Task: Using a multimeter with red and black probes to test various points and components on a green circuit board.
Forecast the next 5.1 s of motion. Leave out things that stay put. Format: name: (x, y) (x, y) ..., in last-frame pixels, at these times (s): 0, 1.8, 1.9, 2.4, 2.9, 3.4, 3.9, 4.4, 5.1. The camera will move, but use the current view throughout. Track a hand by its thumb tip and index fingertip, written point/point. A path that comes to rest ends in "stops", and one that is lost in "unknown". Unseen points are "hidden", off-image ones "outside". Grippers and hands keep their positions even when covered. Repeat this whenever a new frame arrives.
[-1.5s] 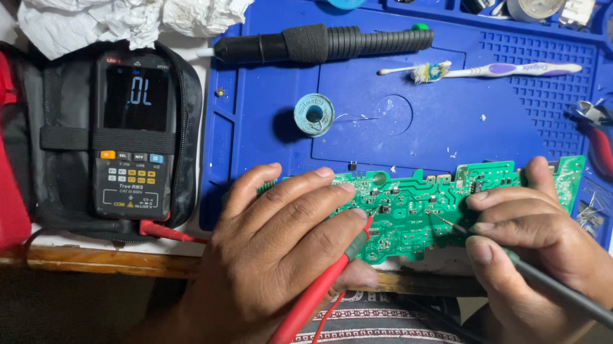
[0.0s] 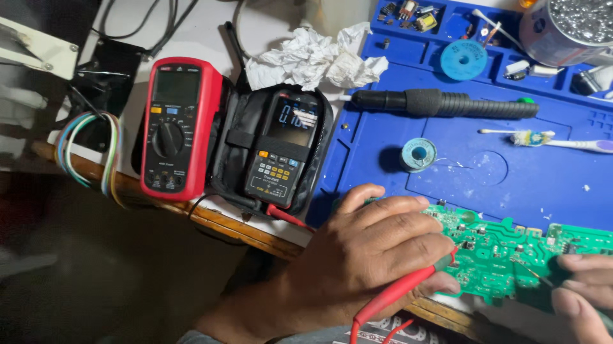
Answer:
black multimeter probe: (586, 304) (583, 301) (602, 323) outside outside outside outside outside (564, 290)
right hand: (566, 302)/(562, 285) (569, 303)/(564, 285) (562, 298)/(573, 290) (557, 293)/(569, 298) (559, 293)/(572, 298) (559, 293)/(573, 298) (560, 294)/(576, 298) (561, 293)/(576, 299) (565, 293)/(562, 261)

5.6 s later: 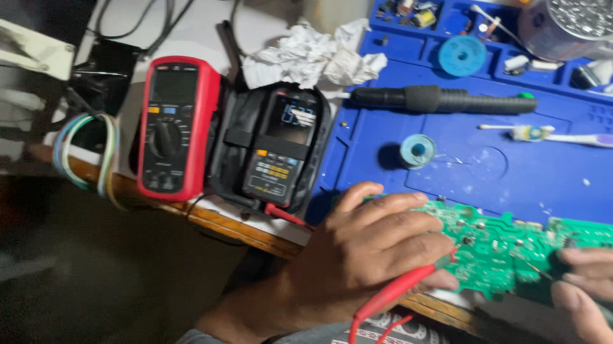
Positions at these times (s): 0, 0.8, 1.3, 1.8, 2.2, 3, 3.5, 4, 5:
red multimeter probe: (400, 287) (472, 319) (477, 323) (481, 326) (474, 302) (481, 329) (477, 327) (473, 310) (475, 330)
black multimeter probe: (575, 298) outside outside outside (568, 293) outside outside (581, 306) outside
left hand: (455, 281)/(445, 247) (499, 323)/(493, 277) (504, 321)/(494, 281) (504, 318)/(491, 280) (491, 282)/(482, 283) (505, 315)/(496, 286) (504, 318)/(489, 284) (511, 332)/(475, 287) (508, 329)/(488, 286)

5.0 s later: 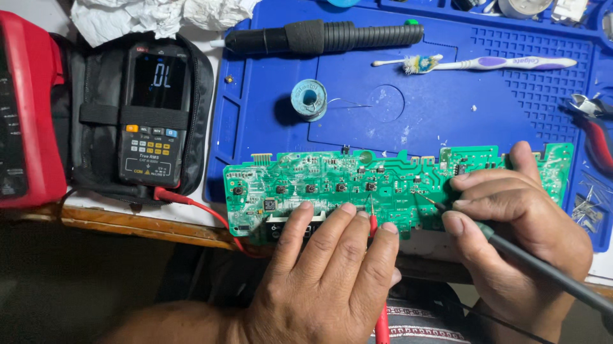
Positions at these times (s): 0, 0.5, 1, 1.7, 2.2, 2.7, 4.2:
red multimeter probe: (378, 277) (380, 282) (369, 250) (375, 281) (375, 278) (364, 249) (379, 279)
black multimeter probe: (525, 257) (517, 258) (482, 210) (522, 258) (521, 257) (481, 209) (529, 258)
left hand: (407, 270)/(390, 231) (399, 264)/(388, 231) (377, 231)/(367, 245) (396, 272)/(386, 235) (395, 265)/(387, 230) (370, 234)/(363, 245) (400, 258)/(393, 232)
right hand: (451, 212)/(460, 216) (454, 220)/(464, 217) (466, 212)/(462, 196) (451, 216)/(464, 218) (450, 213)/(463, 216) (464, 212)/(461, 194) (453, 215)/(464, 219)

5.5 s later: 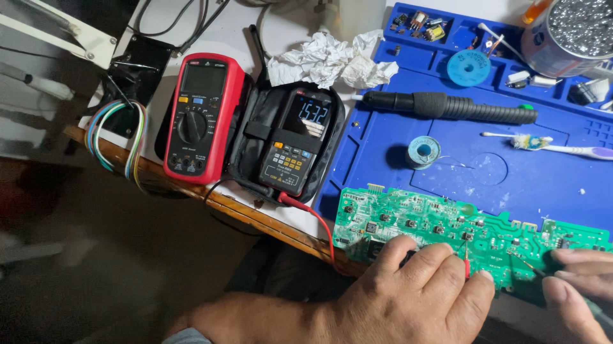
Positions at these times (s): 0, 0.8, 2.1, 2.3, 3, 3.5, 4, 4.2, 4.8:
red multimeter probe: (467, 291) (474, 320) (475, 327) (469, 324) (447, 307) stops
black multimeter probe: (584, 304) outside outside outside outside outside outside stops
left hand: (481, 274)/(478, 278) (498, 303)/(492, 281) (495, 305)/(492, 283) (496, 323)/(489, 288) (473, 317)/(467, 285) (471, 321)/(467, 286) (467, 317)/(465, 286) (466, 315)/(465, 286) (469, 302)/(466, 281)
right hand: (555, 291)/(560, 275) (550, 284)/(565, 292) (553, 292)/(570, 299) (553, 289)/(568, 295) (558, 295)/(576, 302) stops

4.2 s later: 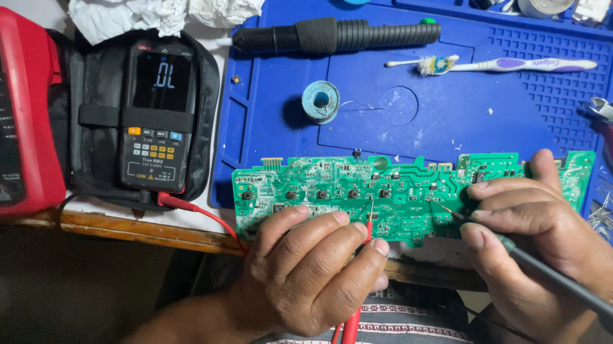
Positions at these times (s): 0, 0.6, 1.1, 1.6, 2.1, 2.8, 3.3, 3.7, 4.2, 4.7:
red multimeter probe: (359, 281) (359, 281) (351, 264) (354, 267) (352, 282) (352, 279) (348, 277) (348, 276) (346, 278) (341, 276)
black multimeter probe: (536, 265) (537, 267) (510, 233) (496, 214) (534, 259) (535, 263) (534, 262) (533, 260) (537, 261) (520, 246)
left hand: (383, 282)/(379, 249) (385, 266)/(380, 243) (378, 258)/(367, 239) (376, 258)/(371, 242) (380, 276)/(372, 244) (382, 271)/(375, 239) (376, 266)/(370, 237) (377, 267)/(370, 238) (374, 261)/(369, 233) (367, 256)/(364, 233)

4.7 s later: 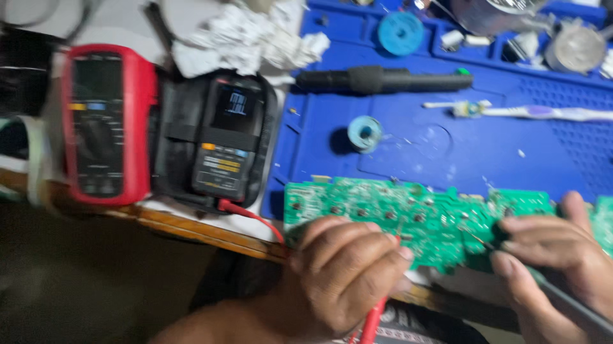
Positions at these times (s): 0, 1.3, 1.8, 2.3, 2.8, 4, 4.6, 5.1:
red multimeter probe: (383, 289) (395, 298) (395, 298) (396, 288) (401, 303) (399, 297) (394, 301) (393, 301)
black multimeter probe: (556, 292) (577, 316) (564, 311) (568, 313) (573, 316) (559, 296) (578, 315) (566, 306)
left hand: (407, 274)/(406, 254) (422, 299)/(418, 269) (423, 296)/(415, 269) (420, 279)/(414, 267) (427, 296)/(421, 274) (424, 290)/(420, 269) (423, 300)/(415, 269) (424, 293)/(416, 268)
right hand: (498, 256)/(513, 255) (506, 269)/(520, 270) (505, 271)/(519, 267) unknown

